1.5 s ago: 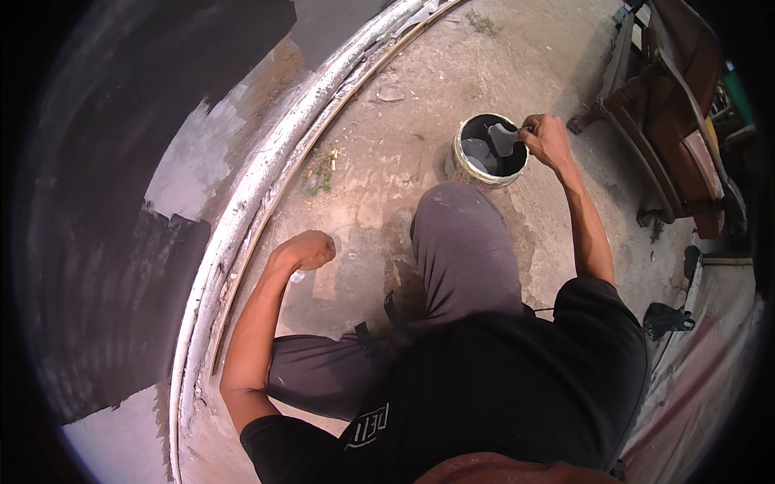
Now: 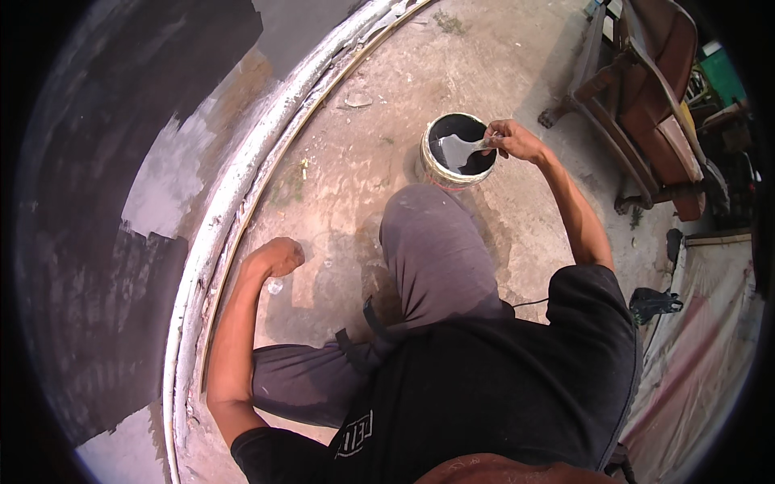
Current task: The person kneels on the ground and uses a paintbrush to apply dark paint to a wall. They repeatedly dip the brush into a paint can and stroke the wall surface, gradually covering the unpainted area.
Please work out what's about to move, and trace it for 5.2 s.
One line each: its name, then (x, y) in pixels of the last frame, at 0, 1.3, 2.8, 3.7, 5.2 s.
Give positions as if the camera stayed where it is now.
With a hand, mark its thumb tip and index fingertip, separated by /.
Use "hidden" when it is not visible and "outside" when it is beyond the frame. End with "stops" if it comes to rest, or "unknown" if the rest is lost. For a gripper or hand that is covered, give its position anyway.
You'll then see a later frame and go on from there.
wide grey paintbrush: (463, 149) (448, 105) (125, 268) (364, 22) (472, 135)
left hand: (300, 262)/(296, 261) (310, 261)/(308, 266) (326, 376)/(324, 365) (317, 338)/(307, 335) (284, 261)/(281, 259)
right hand: (489, 143)/(485, 143) (480, 109)/(479, 100) (146, 271)/(139, 263) (385, 8)/(391, 5) (490, 136)/(491, 133)

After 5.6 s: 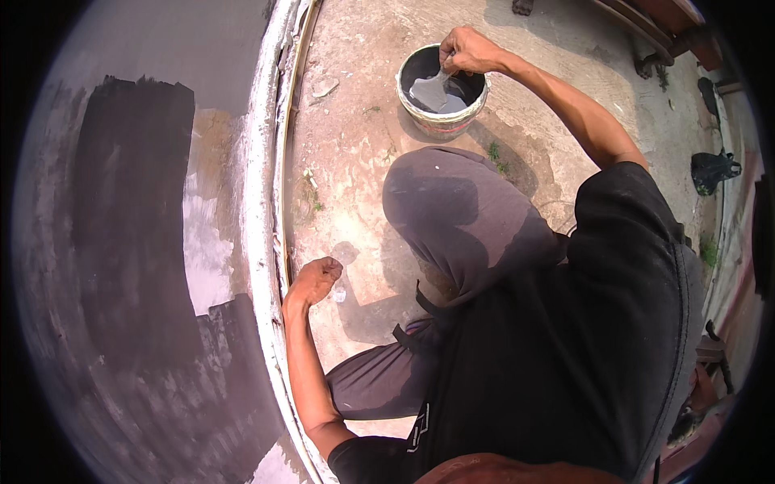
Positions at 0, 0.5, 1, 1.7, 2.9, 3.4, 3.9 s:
wide grey paintbrush: (435, 86) (439, 57) (438, 72) (437, 57) (206, 115) (201, 189) (203, 148)
left hand: (337, 271)/(336, 269) (343, 259)/(340, 266) (344, 249)/(351, 249) (337, 268)/(335, 272) (350, 407)/(345, 384) (348, 406)/(342, 385) (357, 406)/(354, 388)
right hand: (449, 68)/(447, 66) (461, 47)/(451, 40) (463, 55)/(464, 53) (463, 55)/(457, 47) (224, 121)/(221, 116) (220, 169)/(214, 163) (222, 156)/(220, 153)

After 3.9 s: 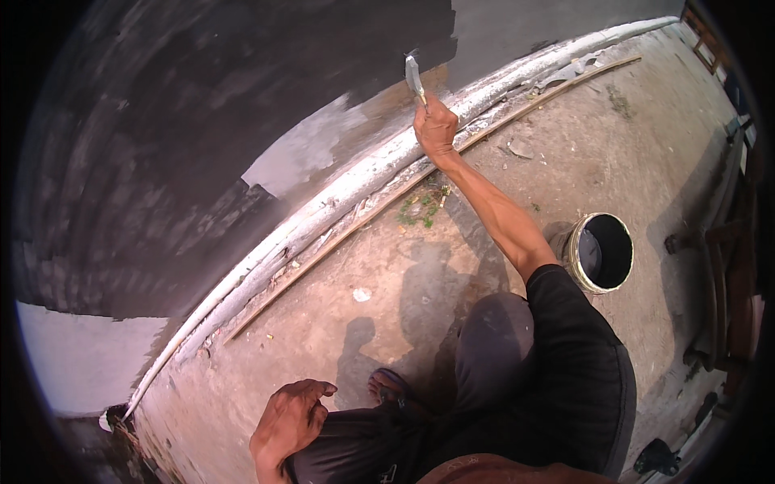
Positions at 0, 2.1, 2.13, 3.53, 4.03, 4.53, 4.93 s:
wide grey paintbrush: (414, 77) (613, 235) (614, 234) (604, 246) (614, 192) (276, 200) (308, 138)
left hand: (318, 409)/(330, 392) (330, 361)/(343, 350) (331, 360)/(344, 349) (336, 357)/(345, 346) (337, 362)/(346, 348) (344, 400)/(345, 385) (343, 408)/(345, 397)
right hand: (420, 103)/(421, 98) (626, 257)/(626, 252) (628, 256)/(628, 252) (628, 255)/(626, 248) (645, 224)/(642, 214) (307, 197)/(305, 186) (341, 144)/(340, 136)

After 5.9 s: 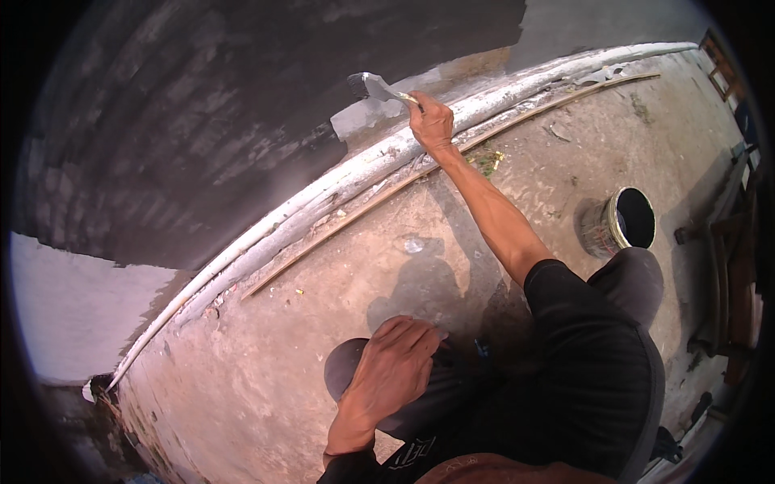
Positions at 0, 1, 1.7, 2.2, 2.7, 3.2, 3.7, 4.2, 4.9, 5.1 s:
wide grey paintbrush: (381, 88) (652, 222) (636, 214) (644, 214) (634, 222) (653, 216) (641, 215) (613, 146) (486, 70) (440, 91)
left hand: (423, 358)/(438, 337) (423, 311)/(441, 288) (428, 241)/(433, 235) (424, 255)/(430, 248) (429, 253)/(429, 245) (427, 258)/(424, 249) (433, 258)/(427, 249) (433, 261)/(425, 251) (435, 295)/(429, 285) (433, 291)/(429, 281)
right hand: (412, 102)/(412, 94) (669, 219)/(670, 215) (648, 227)/(648, 219) (660, 228)/(658, 222) (654, 233)/(652, 226) (664, 231)/(664, 227) (657, 231)/(656, 222) (632, 176)/(631, 167) (488, 95)/(491, 85) (468, 110)/(466, 99)

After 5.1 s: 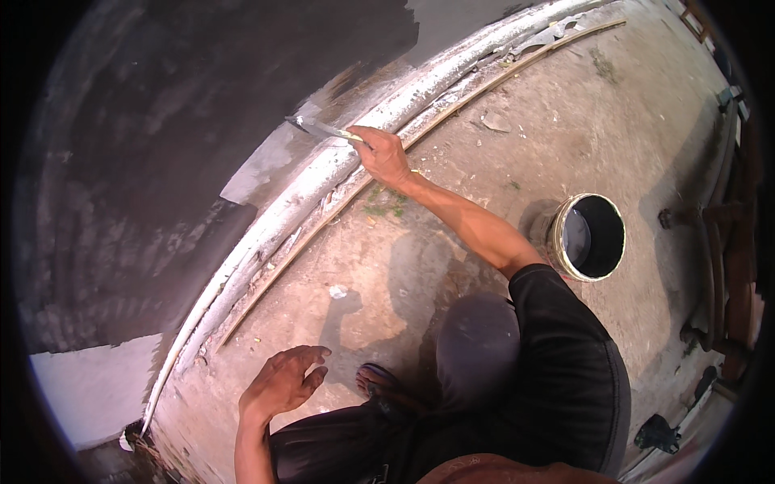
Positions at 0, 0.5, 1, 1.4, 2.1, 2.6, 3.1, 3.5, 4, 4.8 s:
wide grey paintbrush: (318, 128) (432, 51) (318, 150) (608, 208) (593, 230) (616, 225) (602, 224) (615, 231) (602, 219) (597, 224)
left hand: (324, 371)/(325, 356) (326, 385)/(328, 365) (330, 378)/(336, 359) (323, 350)/(332, 337) (319, 340)/(324, 330) (320, 339)/(326, 328) (323, 338)/(326, 327) (328, 334)/(334, 322) (326, 332)/(333, 323) (332, 332)/(339, 320)
right hand: (356, 139)/(353, 125) (439, 73)/(445, 65) (359, 160)/(353, 145) (647, 221)/(642, 210) (610, 240)/(610, 233) (626, 245)/(628, 238) (624, 240)/(623, 229) (636, 243)/(636, 237) (627, 232)/(626, 221) (626, 239)/(624, 230)

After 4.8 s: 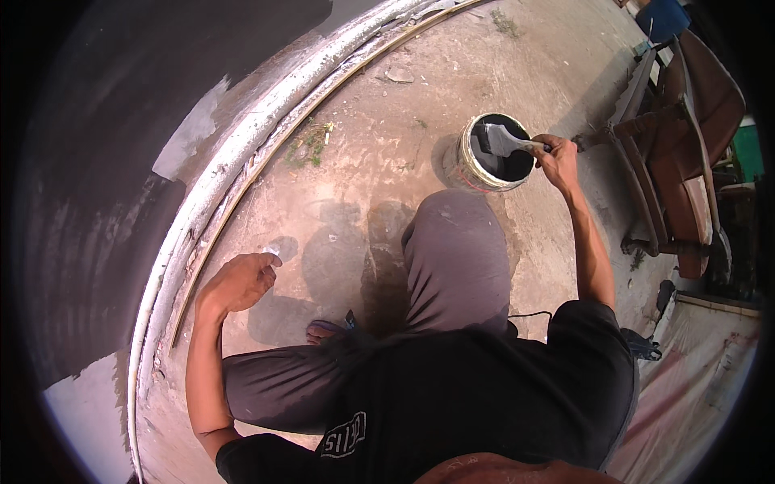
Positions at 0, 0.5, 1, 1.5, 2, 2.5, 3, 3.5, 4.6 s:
wide grey paintbrush: (504, 142) (370, 64) (163, 180) (271, 61) (154, 200) (282, 49) (497, 45) (497, 151) (504, 144)
left hand: (270, 277)/(275, 267) (305, 297)/(299, 295) (308, 334)/(300, 331) (301, 350)/(292, 354) (302, 355)/(295, 359) (307, 344)/(298, 343) (298, 315)/(291, 317) (270, 280)/(269, 281) (285, 257)/(281, 262)
right hand: (534, 148)/(532, 143) (425, 72)/(423, 63) (186, 172)/(184, 164) (283, 81)/(289, 71) (181, 214)/(174, 201) (303, 62)/(306, 55) (533, 39)/(529, 38) (514, 147)/(515, 140) (532, 142)/(530, 140)

